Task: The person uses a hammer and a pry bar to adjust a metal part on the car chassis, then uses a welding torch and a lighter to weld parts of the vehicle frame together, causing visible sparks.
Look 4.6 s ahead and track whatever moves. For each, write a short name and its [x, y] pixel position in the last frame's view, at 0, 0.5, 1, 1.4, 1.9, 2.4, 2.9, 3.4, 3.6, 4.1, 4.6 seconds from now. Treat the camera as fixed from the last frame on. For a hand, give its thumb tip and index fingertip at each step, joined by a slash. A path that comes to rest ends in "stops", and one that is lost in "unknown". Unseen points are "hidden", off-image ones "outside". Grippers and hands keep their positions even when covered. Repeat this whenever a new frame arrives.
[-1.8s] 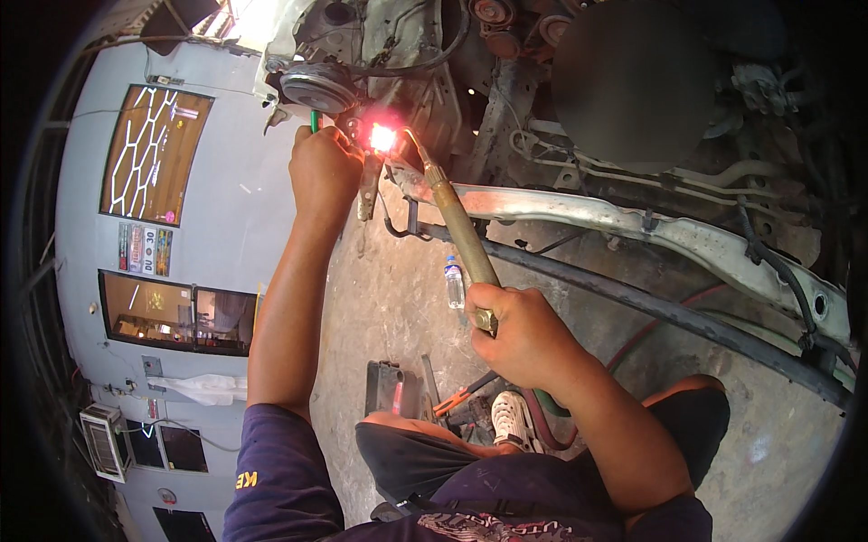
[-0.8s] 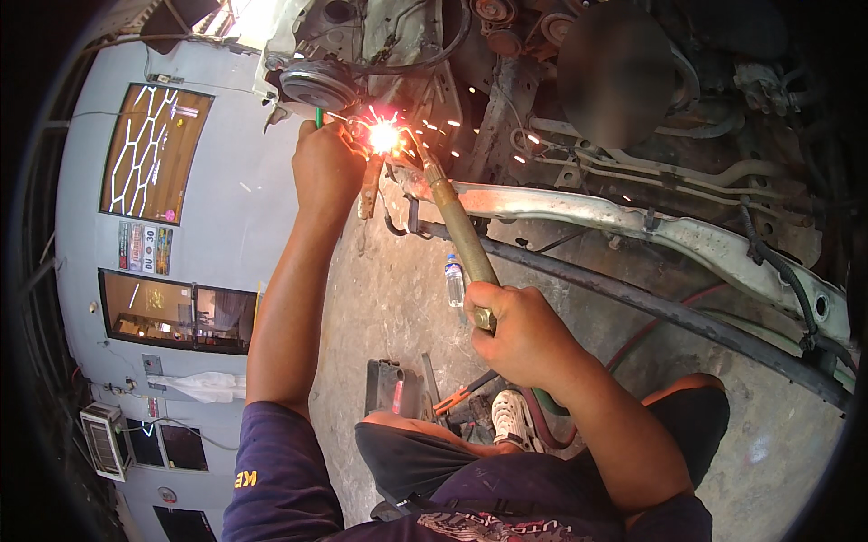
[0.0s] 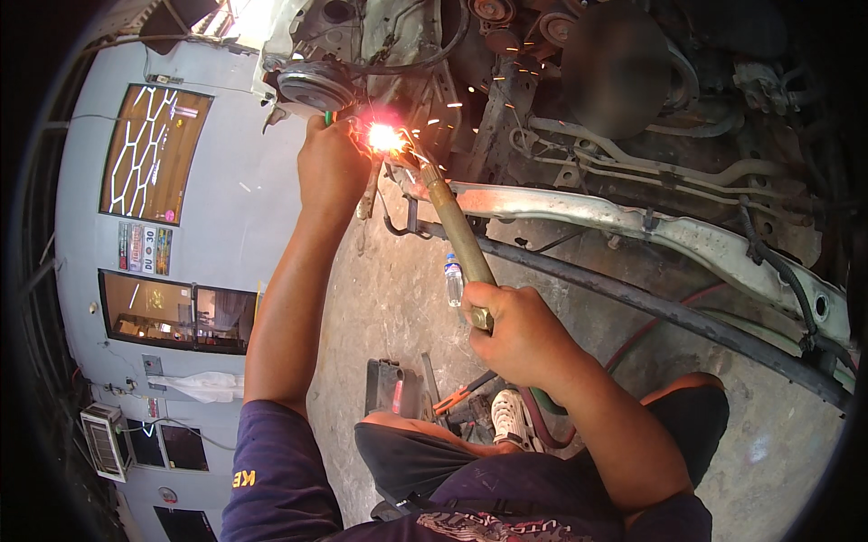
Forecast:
brass welding torch: [457, 228] [455, 229] [454, 229] [454, 229] [453, 229] [452, 227] [451, 230] [451, 232] [452, 232] [456, 222] [479, 322]
green lighter: [328, 119] [322, 118] [290, 181] [292, 215] [289, 230] [285, 232] [284, 233] [279, 228] [277, 223] [275, 251] [346, 312]
thin bent filler wire: hidden hidden [337, 197] [338, 214] [339, 235] hidden hidden hidden hidden [334, 242] [384, 320]
left hand: [353, 143]/[349, 140] [351, 141]/[344, 141] [328, 204]/[321, 206] [336, 236]/[329, 240] [334, 249]/[326, 249] [330, 252]/[322, 251] [328, 252]/[321, 250] [325, 245]/[317, 245] [324, 241]/[316, 240] [323, 262]/[312, 259] [379, 324]/[373, 322]
right hand: [476, 332]/[478, 319] [476, 333]/[478, 319] [472, 333]/[475, 318] [474, 336]/[471, 317] [474, 336]/[471, 319] [473, 333]/[471, 317] [471, 337]/[469, 320] [464, 335]/[469, 322] [459, 334]/[471, 323] [484, 353]/[481, 335] [536, 417]/[513, 372]

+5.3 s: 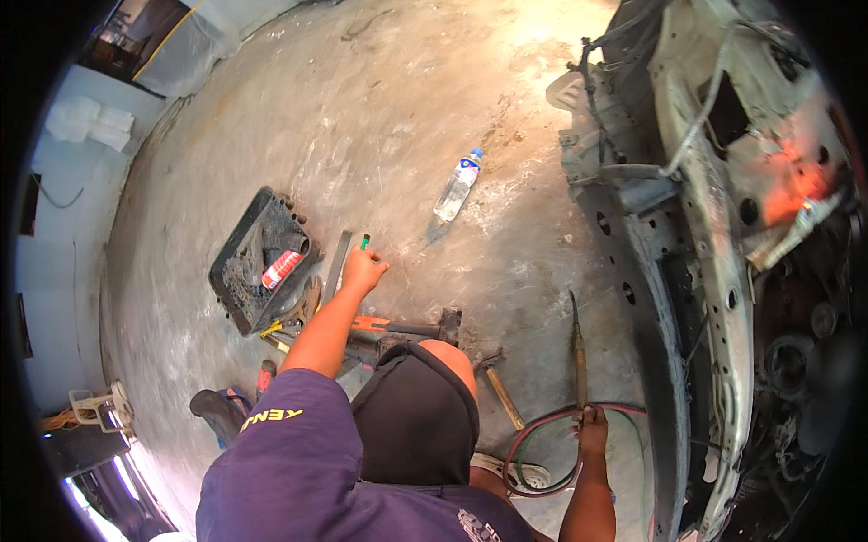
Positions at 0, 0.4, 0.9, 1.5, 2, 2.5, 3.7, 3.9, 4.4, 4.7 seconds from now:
brass welding torch: [580, 366] [560, 357] [588, 380] stops
green lighter: [365, 244] [338, 295] [352, 286] stops
sledgehammer with orange and black handle: [393, 327] [393, 327] [399, 327] [396, 330] [526, 208] [745, 248] [740, 234] [753, 223] [789, 201] [807, 198]
wooden-handled pick hammer: [502, 393] [502, 393] [507, 395] [530, 377] [495, 373] [643, 452] [752, 262] [771, 265] [773, 224] [785, 233]
left hand: [389, 267]/[380, 263] [369, 322]/[364, 311] [407, 347]/[405, 332] [401, 350]/[400, 341] [474, 195]/[476, 160] [704, 202]/[711, 155] [710, 200]/[715, 154] [721, 189]/[724, 140] [762, 172]/[754, 119] [781, 179]/[764, 127]
right hand: [591, 407]/[585, 407] [571, 413]/[585, 413] [488, 428]/[496, 403] [506, 405]/[520, 383] [490, 388]/[501, 366] [640, 468]/[658, 418] [777, 265]/[762, 255] [797, 268]/[783, 262] [810, 236]/[794, 230] [822, 248]/[803, 236]

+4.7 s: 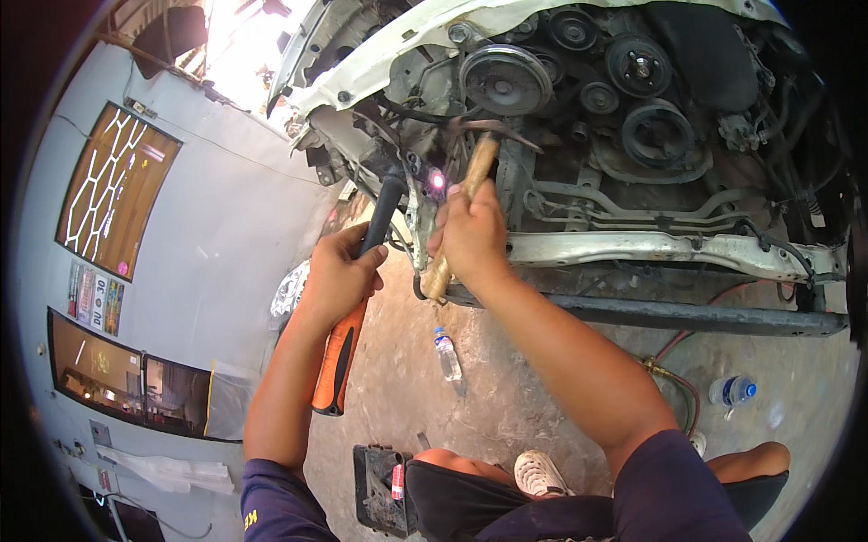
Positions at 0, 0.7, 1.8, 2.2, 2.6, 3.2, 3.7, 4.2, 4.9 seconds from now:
sledgehammer with orange and black handle: [359, 271] [408, 316] [608, 313] [589, 285] [569, 265] [555, 275] [569, 271] [555, 264] [547, 267]
wooden-handled pick hammer: [465, 199] [542, 234] [371, 183] [388, 167] [398, 151] [393, 153] [393, 157] [374, 139] [329, 152]
left hand: [384, 250]/[379, 233] [412, 284]/[412, 265] [608, 292]/[609, 282] [560, 246]/[574, 215] [537, 223]/[546, 205] [525, 234]/[535, 223] [531, 228]/[546, 205] [519, 224]/[534, 206] [505, 226]/[522, 195]
right hand: [444, 190]/[446, 201] [527, 241]/[528, 232] [390, 174]/[352, 187] [403, 157]/[374, 173] [413, 140]/[389, 158] [392, 136]/[378, 156] [408, 144]/[389, 169] [384, 127]/[366, 148] [351, 140]/[327, 168]

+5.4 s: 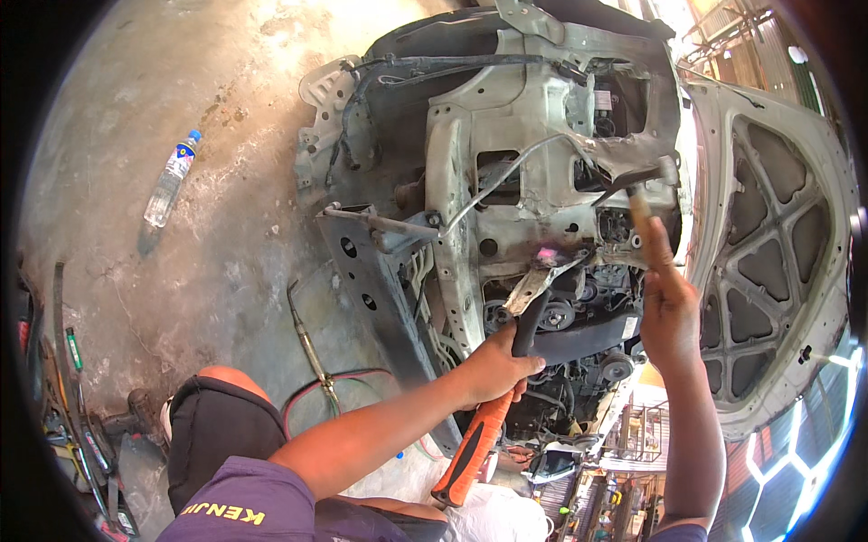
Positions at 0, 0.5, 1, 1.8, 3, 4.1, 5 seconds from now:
brass welding torch: [311, 352] [311, 352] [311, 352] [311, 352] [311, 352] [345, 395] [478, 369]
sledgehammer with orange and black handle: [505, 379] [504, 377] [502, 378] [507, 375] [263, 401] [93, 373] [91, 346]
wooden-handled pick hammer: [648, 236] [633, 256] [623, 260] [638, 267] [254, 386] [244, 386] [244, 386]
left hand: [547, 362]/[535, 350] [543, 363]/[528, 353] [540, 364]/[524, 353] [530, 359]/[522, 345] [215, 375]/[231, 348] [104, 351]/[96, 333] [93, 263]/[90, 261]
right hand: [643, 280]/[638, 222] [646, 293]/[630, 239] [637, 297]/[622, 248] [636, 312]/[626, 258] [272, 407]/[264, 388] [353, 463]/[348, 442] [403, 431]/[416, 418]

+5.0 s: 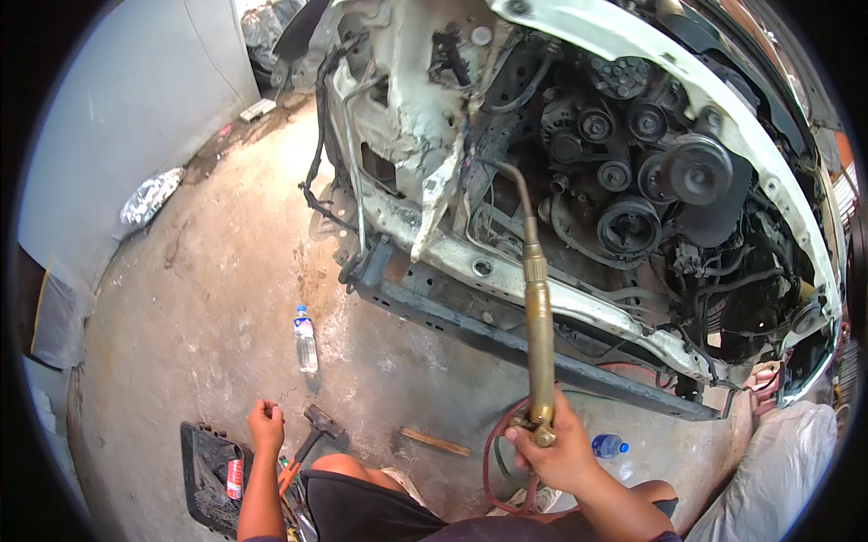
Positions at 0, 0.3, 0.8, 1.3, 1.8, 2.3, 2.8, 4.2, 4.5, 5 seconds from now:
brass welding torch: [538, 325] [528, 333] [521, 321] [550, 324] [701, 353] [753, 300] [688, 168] [671, 184] [676, 176] [673, 175]
thin bent filler wire: hidden hidden [340, 240] [347, 241] [395, 156] [443, 144] [439, 138] [444, 144] stops
left hand: [276, 408]/[274, 408] [227, 364]/[227, 363] [317, 288]/[303, 255] [335, 274]/[328, 253] [379, 174]/[372, 174] [430, 162]/[422, 164] [426, 159]/[421, 160] [434, 158]/[429, 161] stops
right hand: [506, 431]/[528, 411] [500, 429]/[521, 415] [491, 417]/[506, 400] [514, 421]/[530, 400] [676, 484]/[690, 473] [746, 473]/[757, 474] [792, 399]/[787, 391] [790, 422]/[781, 413] stops

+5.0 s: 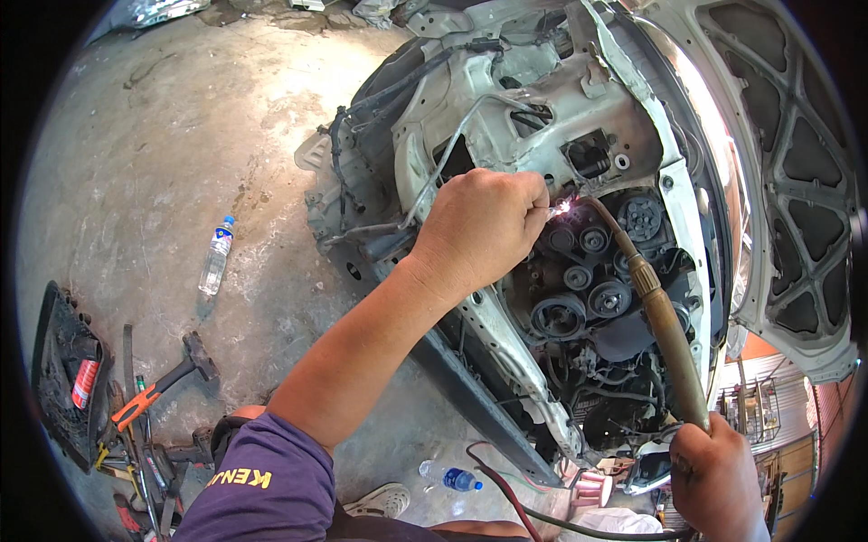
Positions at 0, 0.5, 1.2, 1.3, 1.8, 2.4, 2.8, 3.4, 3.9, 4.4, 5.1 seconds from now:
right hand: [689, 459]/[688, 451] [685, 460]/[684, 453] [687, 457]/[687, 449] [687, 459]/[687, 450] [680, 463]/[681, 456] [679, 464]/[687, 453] [679, 464]/[685, 454] [676, 464]/[677, 457] stops

